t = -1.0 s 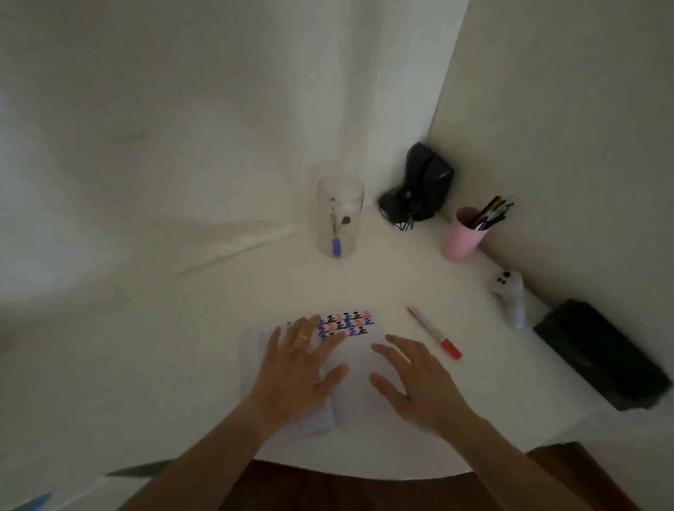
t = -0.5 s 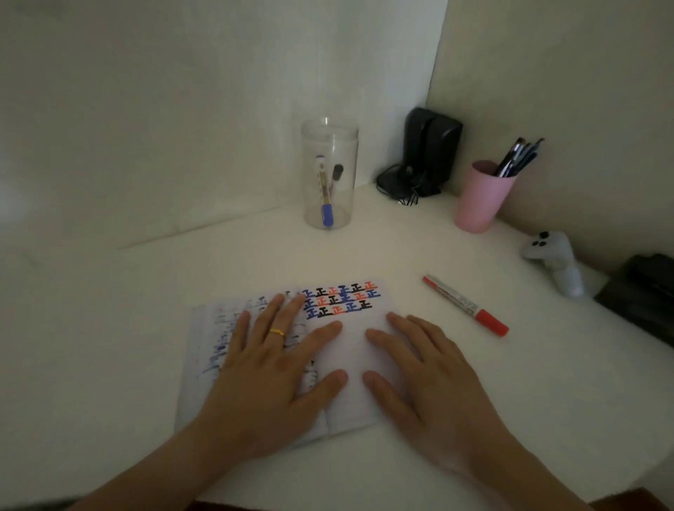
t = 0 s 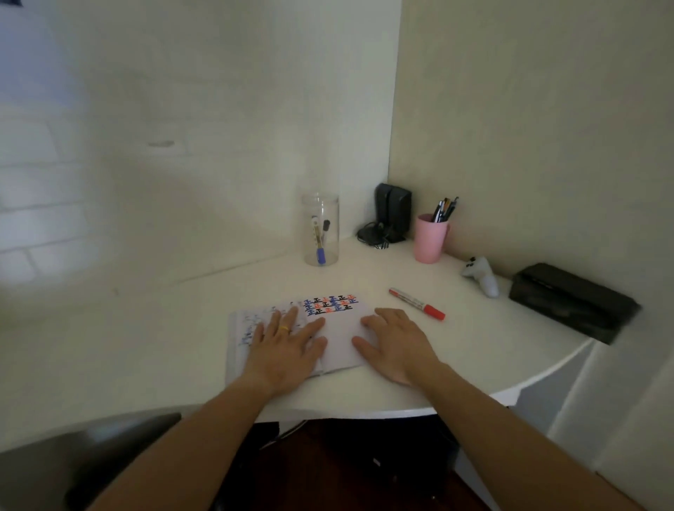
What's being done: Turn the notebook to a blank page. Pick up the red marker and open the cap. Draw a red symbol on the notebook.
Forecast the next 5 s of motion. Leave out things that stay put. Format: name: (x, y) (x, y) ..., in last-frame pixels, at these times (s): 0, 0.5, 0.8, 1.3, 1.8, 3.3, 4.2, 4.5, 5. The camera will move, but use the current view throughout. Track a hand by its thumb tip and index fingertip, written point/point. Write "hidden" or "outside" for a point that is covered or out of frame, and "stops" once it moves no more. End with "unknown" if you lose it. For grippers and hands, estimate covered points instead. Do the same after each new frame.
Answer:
red marker: (415, 302) (397, 293) (362, 276) (352, 266) (351, 265) (393, 280) stops
red marker cap: (434, 312) (400, 296) (380, 287) (335, 290) (327, 282) (316, 296) stops
left hand: (323, 338)/(321, 316) (323, 337)/(321, 311) (325, 347)/(321, 314) (313, 259)/(319, 259) (324, 278)/(322, 290) (312, 304)/(316, 300) stops
right hand: (358, 337)/(365, 319) (417, 306)/(405, 288) (371, 280)/(363, 263) (338, 264)/(336, 270) (333, 260)/(333, 276) (367, 287)/(366, 287) (367, 293)/(365, 294) stops

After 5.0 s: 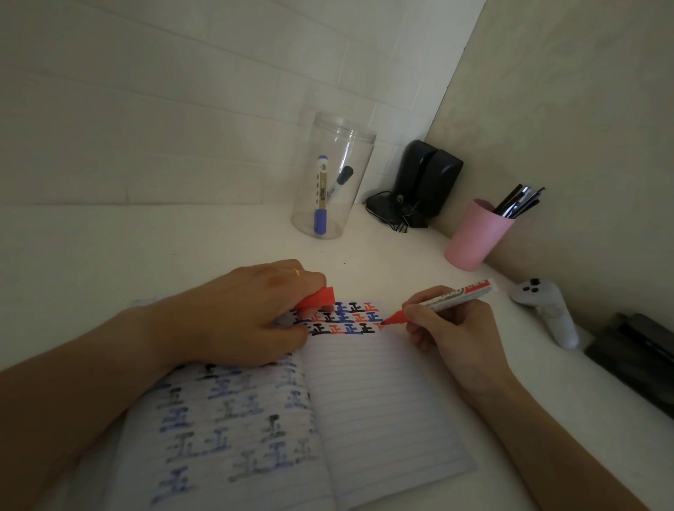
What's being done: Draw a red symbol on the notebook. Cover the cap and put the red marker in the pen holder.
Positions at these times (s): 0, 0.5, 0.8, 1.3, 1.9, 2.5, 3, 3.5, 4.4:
red marker: (440, 302) (433, 306) (444, 303) (441, 276) (398, 261) (381, 272) (398, 271) (363, 293) (375, 66)
red marker cap: (317, 298) (317, 298) (317, 298) (318, 299) (302, 254) (318, 261) (332, 267) (322, 251) (413, 21)
left hand: (315, 327)/(314, 311) (314, 327)/(314, 310) (315, 327)/(315, 310) (317, 325)/(314, 312) (309, 260)/(305, 251) (326, 259)/(321, 266) (325, 256)/(305, 294) (335, 249)/(318, 263) (275, 232)/(266, 242)
right hand: (406, 309)/(404, 312) (402, 315)/(398, 318) (410, 313)/(410, 318) (410, 272)/(406, 269) (391, 259)/(384, 250) (373, 273)/(362, 261) (387, 272)/(373, 260) (359, 300)/(355, 280) (393, 46)/(407, 37)

